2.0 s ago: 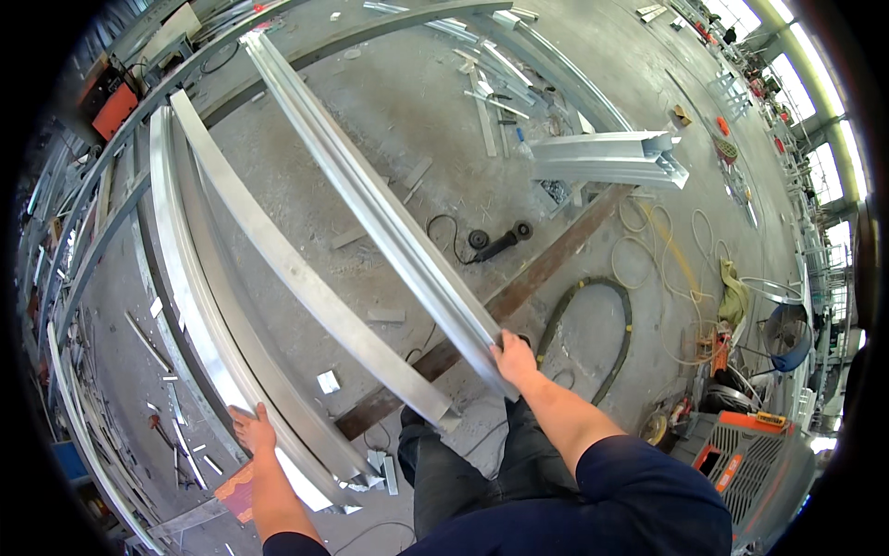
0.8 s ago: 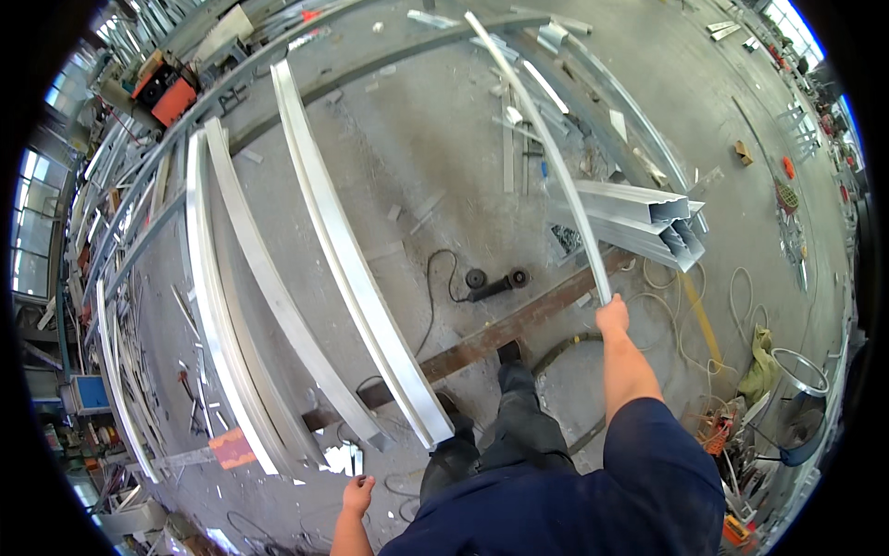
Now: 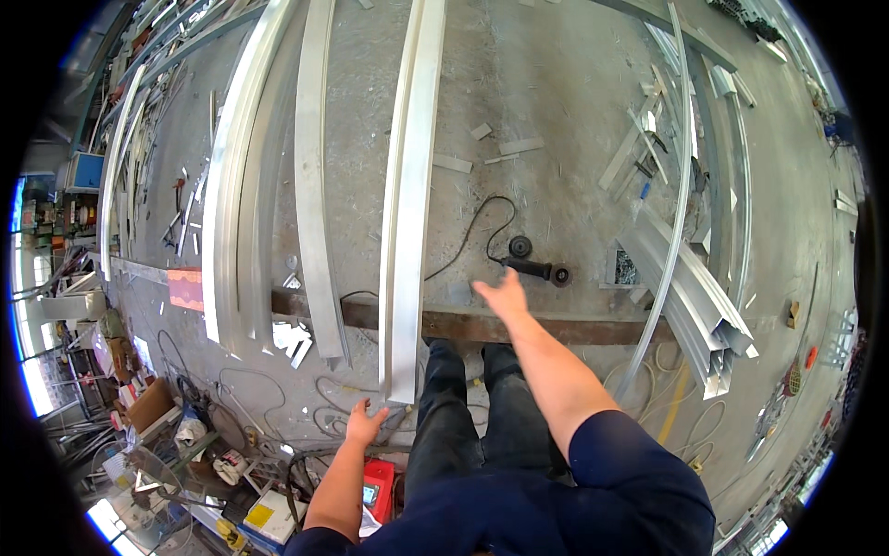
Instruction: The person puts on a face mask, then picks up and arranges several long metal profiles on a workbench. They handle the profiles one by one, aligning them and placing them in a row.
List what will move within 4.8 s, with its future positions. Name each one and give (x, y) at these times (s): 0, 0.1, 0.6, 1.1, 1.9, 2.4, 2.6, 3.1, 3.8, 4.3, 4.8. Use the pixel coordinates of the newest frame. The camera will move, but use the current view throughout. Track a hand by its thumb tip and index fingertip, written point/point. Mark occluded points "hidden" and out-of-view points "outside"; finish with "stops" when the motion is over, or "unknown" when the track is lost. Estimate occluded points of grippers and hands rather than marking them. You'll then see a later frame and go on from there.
long aluminium channel profile: (414, 181) (414, 181) (415, 159) (486, 159) (618, 253) (626, 238) (633, 167) stops
long aluminium channel profile: (396, 181) (396, 181) (394, 163) (410, 147) (410, 147) (410, 147) (410, 147) (408, 157) (409, 153) (390, 153) (388, 161)
left hand: (387, 411)/(367, 399) (391, 406)/(369, 393) (419, 393)/(393, 370) (458, 417)/(430, 386) (452, 394)/(440, 381) (386, 399)/(366, 395) (391, 377)/(368, 372) (399, 346)/(391, 356) (376, 362)/(393, 370) (367, 371)/(400, 383) (374, 356)/(364, 367)
right hand: (476, 285)/(510, 268) (445, 274)/(486, 253) (403, 259)/(452, 230) (470, 271)/(491, 248) (608, 268)/(641, 253) (610, 297)/(644, 283) (574, 337)/(602, 318) (533, 380)/(550, 369) (557, 376)/(568, 370) (595, 367)/(601, 366) (607, 369)/(610, 367)

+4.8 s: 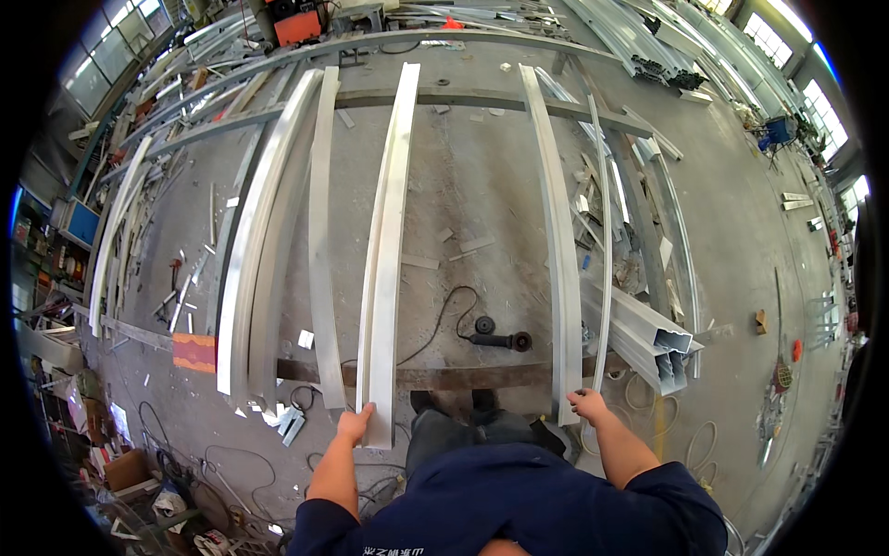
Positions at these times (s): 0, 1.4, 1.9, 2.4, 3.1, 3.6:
long aluminium channel profile: (383, 250) (358, 234) stops
left hand: (373, 405)/(362, 420) (383, 414)/(369, 419) (377, 403)/(366, 408) (401, 321)/(388, 325) (379, 226)/(371, 233) (411, 178)/(402, 184)
right hand: (569, 396)/(573, 396) (588, 409)/(589, 413) (600, 407)/(598, 413) (590, 408)/(586, 415) (592, 312)/(590, 323) (572, 301)/(571, 315)

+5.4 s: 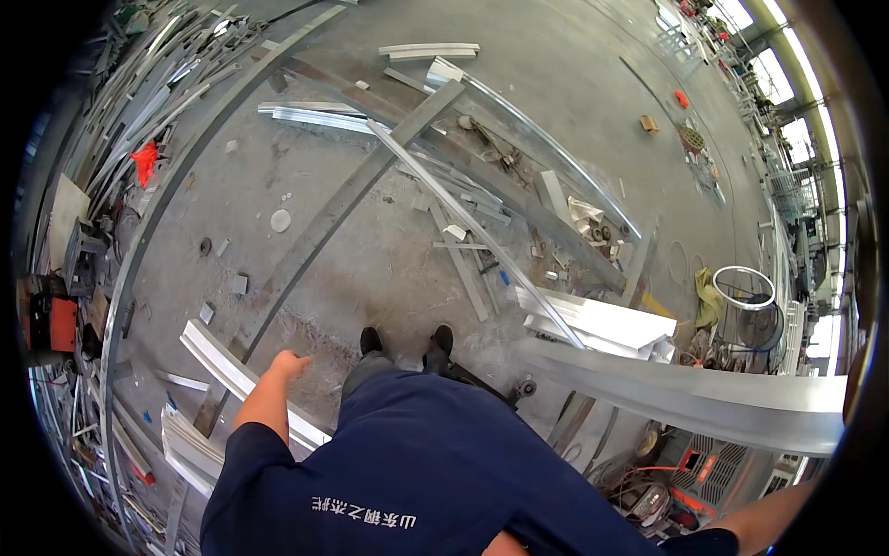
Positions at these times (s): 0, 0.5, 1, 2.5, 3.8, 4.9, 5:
long aluminium channel profile: hidden (673, 173) (429, 319) (390, 289) (532, 367) stops
long ribbed aluminium profile: (195, 442) (195, 442) (195, 442) (195, 442) (195, 442) (195, 442) (307, 518)
left hand: (309, 361)/(299, 366) (316, 53)/outside (383, 271)/(376, 224) (299, 363)/(282, 363) (382, 457)/(389, 462) (433, 394)/(446, 377) (433, 399)/(447, 382)

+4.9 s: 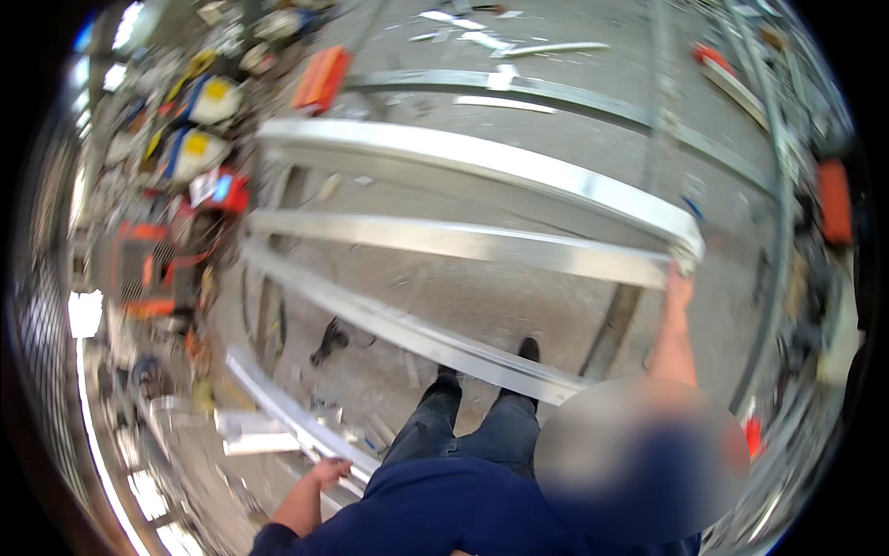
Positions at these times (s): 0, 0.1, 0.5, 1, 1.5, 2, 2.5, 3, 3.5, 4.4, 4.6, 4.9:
long aluminium channel profile: (417, 336) (417, 336) (417, 336) (417, 336) (417, 336) (417, 336) (417, 336) (417, 336) (417, 336) (430, 357) (452, 355) (454, 354)
long ribbed aluminium profile: (465, 242) (442, 248) (432, 273) (394, 342) (371, 380) (384, 391) (389, 378) (419, 375) (440, 392) (454, 363) (474, 348) (453, 345)
left hand: (345, 472)/(344, 475) (342, 472)/(341, 476) (379, 440)/(370, 438) (364, 301)/(361, 321) (349, 375)/(364, 362) (356, 390)/(375, 376) (368, 388)/(391, 369) (367, 355)/(381, 350) (357, 356)/(372, 348) (369, 356)/(379, 346) (412, 367)/(407, 358) (455, 381)/(447, 370)
right hand: (653, 258)/(662, 269) (656, 253)/(662, 267) (658, 298)/(659, 307) (639, 467)/(635, 465) (653, 500)/(643, 493) (658, 479)/(646, 475) (666, 475)/(657, 467) (626, 443)/(622, 432) (624, 428)/(633, 428) (534, 374)/(547, 363) (535, 368)/(544, 356) (528, 367)/(532, 349)

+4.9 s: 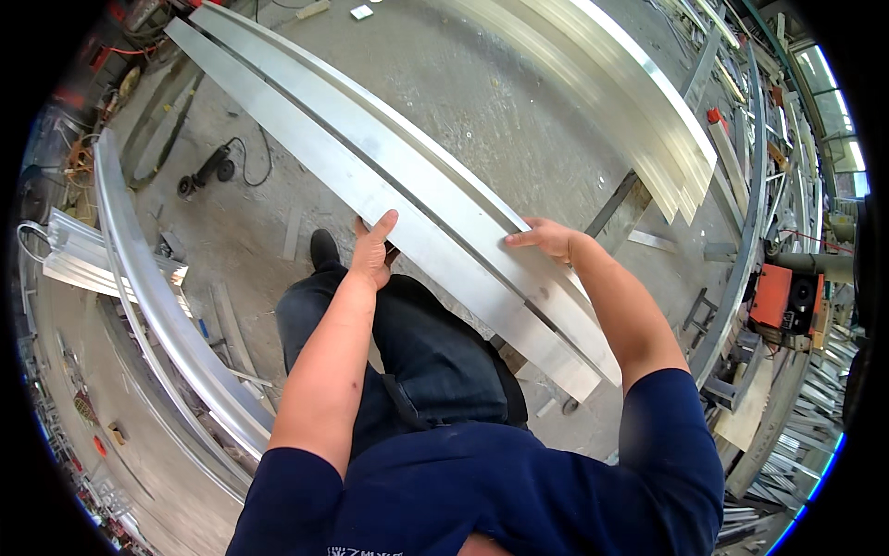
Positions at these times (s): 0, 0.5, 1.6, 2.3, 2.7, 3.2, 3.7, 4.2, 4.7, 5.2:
long aluminium channel profile: (410, 170) (419, 165) (406, 148) (337, 138) (330, 113) (364, 107) (353, 121) (353, 121) (353, 121) (364, 119)
long ribbed aluminium profile: (378, 206) (372, 196) (364, 179) (335, 168) (340, 162) (343, 160) (337, 163) (339, 183) (339, 157) (329, 150)
left hand: (390, 213)/(376, 206) (397, 206)/(379, 206) (401, 191)/(371, 222) (407, 190)/(389, 212) (405, 191)/(386, 214) (404, 202)/(390, 207) (400, 208)/(392, 209) (368, 199)/(380, 201) (372, 189)/(365, 197) (238, 400)/(234, 418)
right hand: (504, 240)/(503, 230) (510, 238)/(507, 220) (500, 248)/(530, 198) (498, 249)/(529, 201) (504, 243)/(531, 196) (520, 213)/(526, 207) (477, 258)/(484, 211) (486, 310)/(510, 265) (511, 295)/(538, 255) (526, 195)/(535, 195)

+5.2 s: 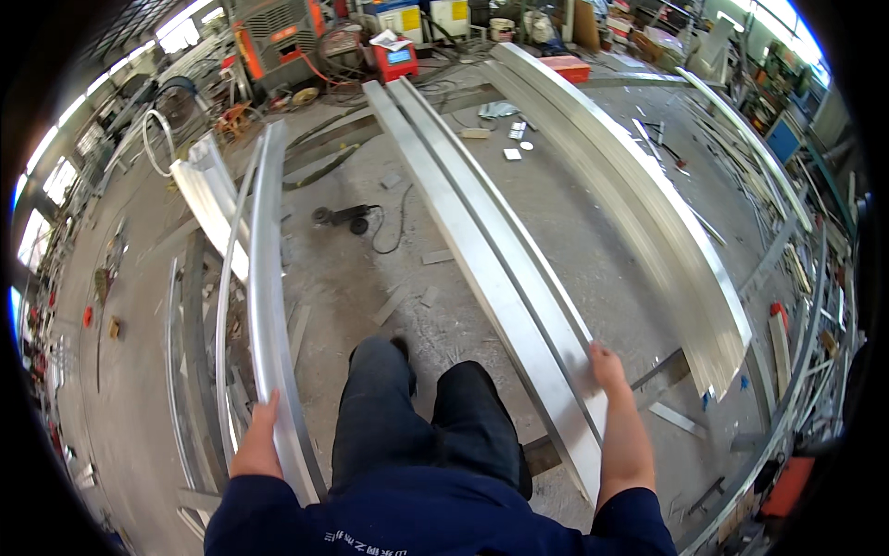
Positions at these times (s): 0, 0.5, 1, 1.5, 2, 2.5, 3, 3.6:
long aluminium channel profile: (511, 247) (508, 226) (521, 242) stops
long shiny aluminium profile: (653, 181) (653, 181) (653, 181) (656, 207) (607, 161) (576, 148) (519, 137) (450, 171)
left hand: (281, 389)/(262, 399) (277, 411)/(273, 421) (314, 321)/(307, 331) (298, 366)/(281, 372) (525, 339)/(501, 337) (619, 305)/(598, 318) (447, 58)/(494, 97) (314, 294)/(321, 267)
right hand: (597, 349)/(604, 353) (592, 369)/(618, 362) (619, 390)/(654, 373) (699, 318)/(726, 296) (661, 363)/(682, 344) (600, 327)/(639, 305) (484, 48)/(511, 83) (482, 119)/(464, 156)

